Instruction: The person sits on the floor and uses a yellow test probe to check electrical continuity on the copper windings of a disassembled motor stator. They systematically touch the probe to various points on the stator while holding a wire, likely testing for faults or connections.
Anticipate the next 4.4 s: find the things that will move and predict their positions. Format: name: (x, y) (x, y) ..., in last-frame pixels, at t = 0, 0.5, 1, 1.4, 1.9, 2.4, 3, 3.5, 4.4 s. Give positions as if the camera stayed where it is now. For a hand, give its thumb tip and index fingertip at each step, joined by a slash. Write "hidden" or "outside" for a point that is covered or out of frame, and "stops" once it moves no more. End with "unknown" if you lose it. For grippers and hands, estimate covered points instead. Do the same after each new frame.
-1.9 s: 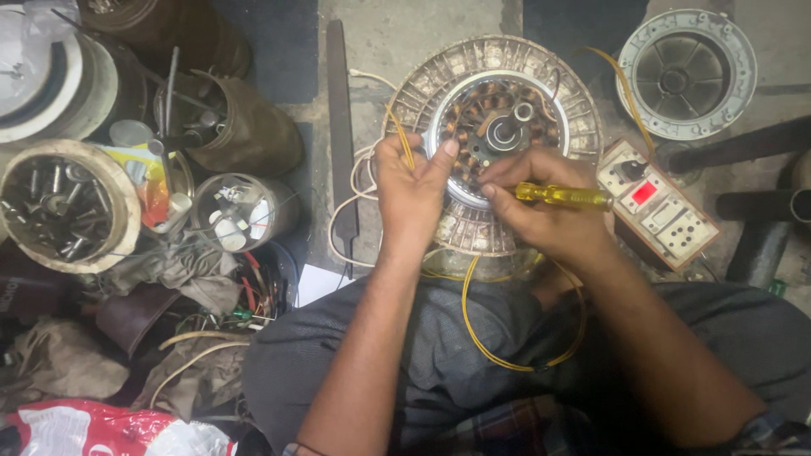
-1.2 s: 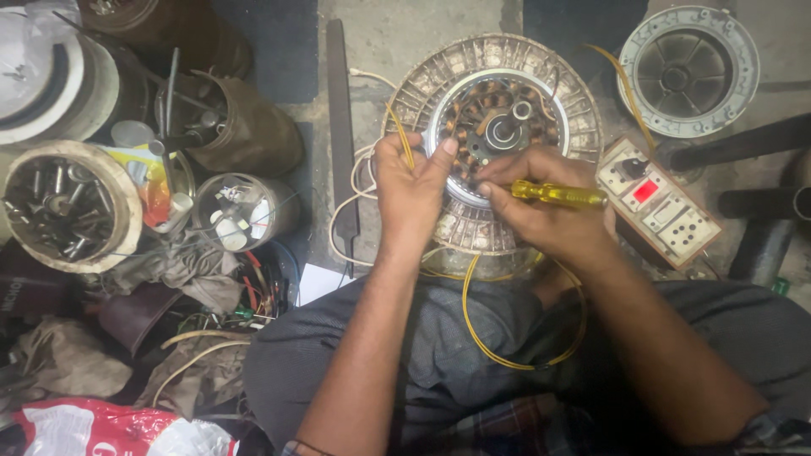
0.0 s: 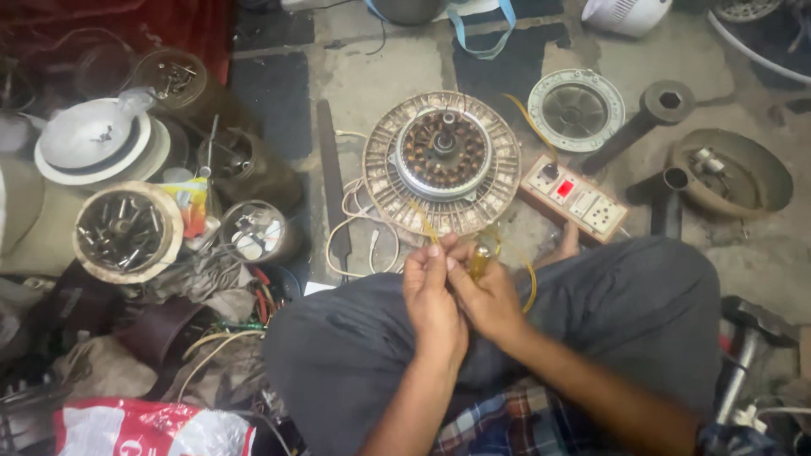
yellow tester screwdriver: (479, 260) (580, 150) (568, 152) stops
yellow twin test wire: (531, 289) (455, 261) stops
left hand: (432, 250)/(439, 248) (390, 201)/(384, 193) (397, 204)/(393, 196) (402, 205)/(400, 197) (406, 206)/(404, 200) (408, 207)/(405, 201) (421, 207)/(418, 199) stops
right hand: (450, 264)/(448, 268) (548, 145)/(538, 141) (538, 152)/(528, 150) stops

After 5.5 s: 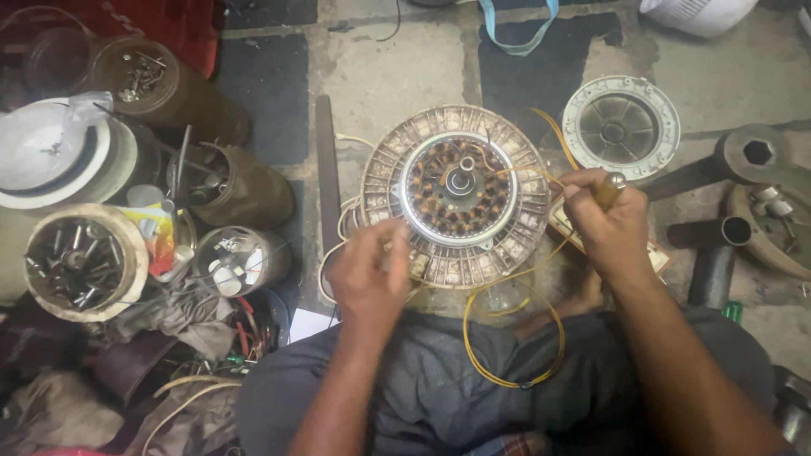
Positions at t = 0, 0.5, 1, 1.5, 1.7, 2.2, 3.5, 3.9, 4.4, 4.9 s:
yellow tester screwdriver: (607, 191) (608, 190) (611, 189) (611, 189) (611, 189) (611, 189) (607, 193) (609, 193) (607, 194) (595, 230)
left hand: (402, 232)/(399, 224) (383, 191)/(377, 188) (384, 187)/(377, 182) (377, 186)/(370, 181) (387, 190)/(379, 184) stops
right hand: (573, 190)/(561, 188) (572, 190)/(559, 187) (574, 188)/(563, 186) (575, 190)/(563, 184) (575, 190)/(563, 184) (575, 190)/(564, 185) (572, 191)/(560, 189) (574, 193)/(561, 189) (575, 194)/(562, 190) (554, 222)/(558, 220)

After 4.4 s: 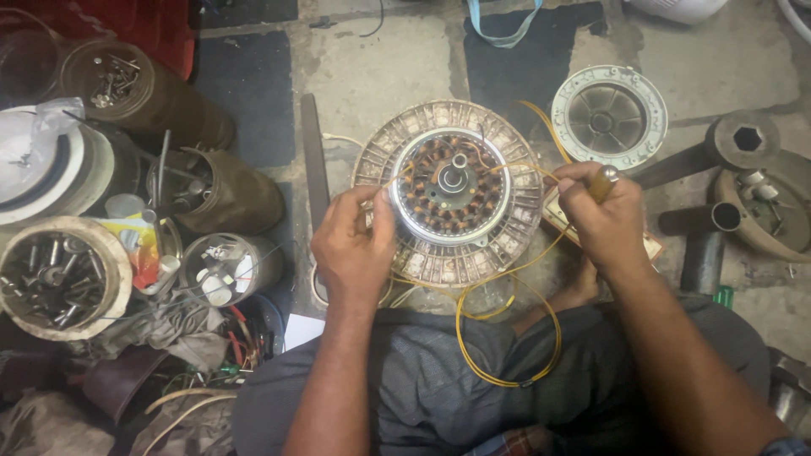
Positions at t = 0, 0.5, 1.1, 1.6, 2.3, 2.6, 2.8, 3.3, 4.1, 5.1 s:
yellow tester screwdriver: (601, 185) (590, 221) (572, 226) (596, 219) (573, 220) (574, 220) (575, 221) (573, 219) (560, 239) (603, 232)
left hand: (381, 197)/(373, 191) (380, 193)/(373, 186) (371, 189)/(364, 184) (371, 188)/(365, 185) (371, 188)/(364, 184) (382, 191)/(374, 186) (382, 192)/(375, 186) (383, 193)/(376, 189) (384, 193)/(378, 189) (397, 169)/(390, 157)
right hand: (569, 186)/(556, 182) (548, 215)/(552, 212) (538, 221)/(543, 220) (557, 215)/(559, 214) (541, 220)/(544, 216) (539, 221)/(543, 217) (540, 221)/(543, 217) (541, 220)/(541, 218) (542, 245)/(545, 240) (563, 222)/(564, 223)

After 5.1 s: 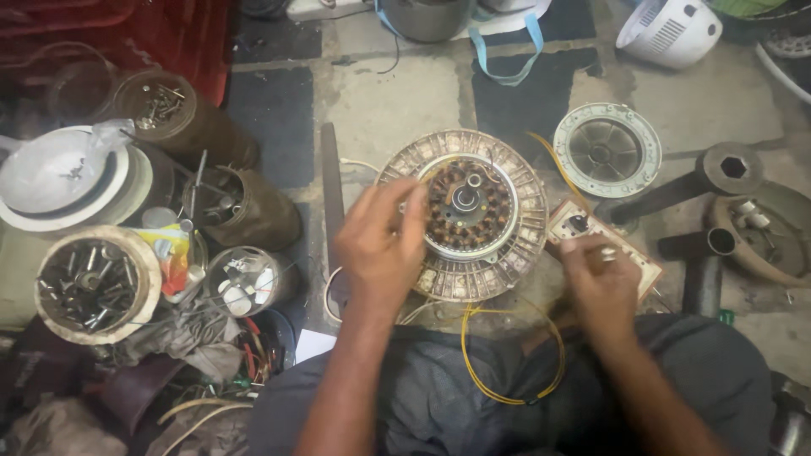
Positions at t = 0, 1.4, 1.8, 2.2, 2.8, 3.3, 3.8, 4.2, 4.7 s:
yellow tester screwdriver: (603, 257) (583, 256) (584, 258) (576, 254) (573, 255) (607, 248) (530, 357) outside outside
yellow twin test wire: (463, 337) (458, 339) (463, 335) (463, 334) (465, 332) (477, 324) (630, 369) (496, 368) (477, 349)
left hand: (416, 192)/(410, 182) (382, 223)/(380, 216) (393, 223)/(390, 215) (396, 222)/(393, 215) (396, 220)/(393, 213) (365, 210)/(360, 209) (482, 321)/(488, 311) (363, 302)/(379, 295) (354, 293)/(366, 284)
right hand: (565, 247)/(566, 248) (555, 253)/(552, 242) (553, 253)/(551, 244) (548, 250)/(546, 242) (550, 252)/(547, 243) (575, 242)/(578, 238) (502, 342)/(515, 337) outside outside

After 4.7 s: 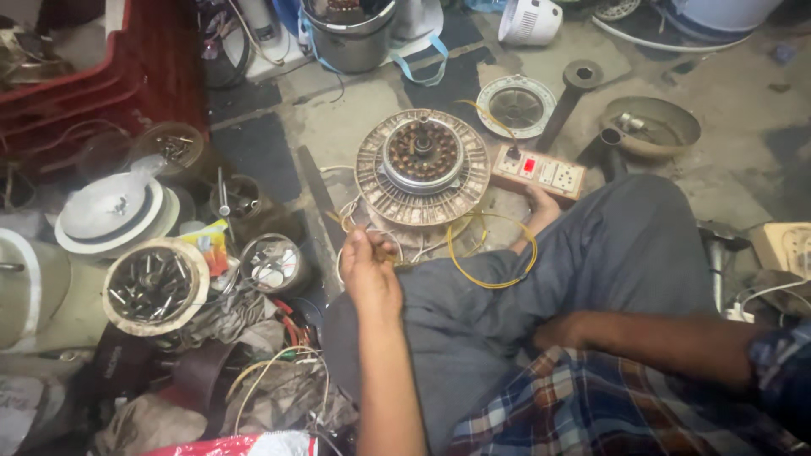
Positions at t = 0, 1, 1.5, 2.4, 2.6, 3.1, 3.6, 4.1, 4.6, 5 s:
yellow tester screwdriver: (523, 333) (525, 354) (516, 364) (514, 181) (519, 187) (518, 183) (519, 180) (519, 177) (503, 190) (486, 200)
yellow twin test wire: (451, 248) (448, 257) (453, 270) (429, 234) (430, 229) (433, 233) (433, 236) (431, 237) (424, 237) (420, 256)
copper-wound motor stator: (422, 151) (422, 151) (422, 151) (422, 172) (421, 168) (419, 166) (420, 168) (420, 169) (415, 165) (415, 175)
left hand: (356, 235)/(363, 229) (350, 237)/(358, 230) (347, 226)/(349, 217) (368, 164)/(370, 160) (372, 166)/(372, 162) (374, 164)/(374, 159) (373, 167)/(372, 160) (373, 167)/(373, 161) (364, 160)/(364, 152) (362, 172)/(365, 166)
right hand: (551, 371)/(556, 358) (536, 354)/(540, 349) (527, 361)/(520, 350) (486, 181)/(495, 174) (484, 181)/(490, 174) (484, 179)/(485, 173) (482, 179)/(484, 176) (482, 179)/(483, 177) (469, 196)/(465, 193) (451, 210)/(449, 204)

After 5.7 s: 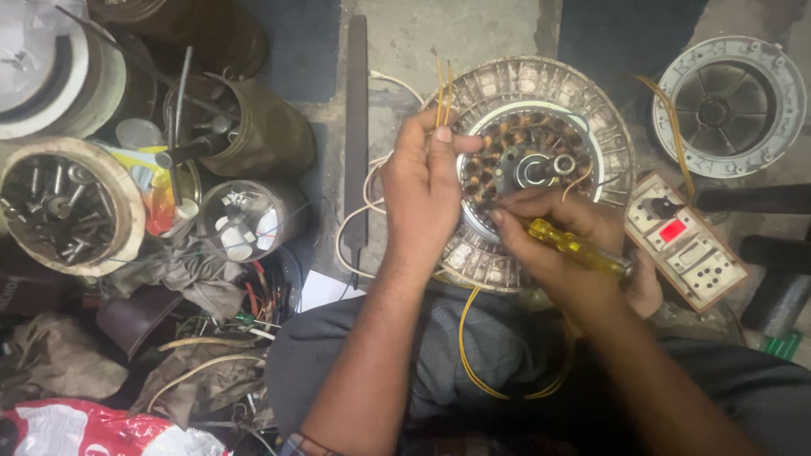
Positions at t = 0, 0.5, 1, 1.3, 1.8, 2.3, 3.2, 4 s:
yellow tester screwdriver: (566, 243) (560, 237) (564, 241) (561, 237) (566, 236) (566, 233) (533, 381) (737, 156)
yellow twin test wire: (461, 329) (454, 332) (453, 332) (453, 332) (453, 331) (455, 329) (595, 393) (516, 355)
left hand: (442, 131)/(449, 117) (441, 133)/(448, 119) (440, 132)/(446, 121) (439, 131)/(447, 120) (438, 130)/(445, 120) (440, 127)/(446, 117) (485, 322)/(485, 310) (422, 238)/(418, 228)
right hand: (500, 225)/(504, 214) (496, 222)/(499, 214) (499, 223)/(501, 213) (497, 222)/(501, 211) (500, 220)/(503, 212) (499, 217)/(501, 205) (493, 346)/(491, 338) (676, 137)/(663, 120)

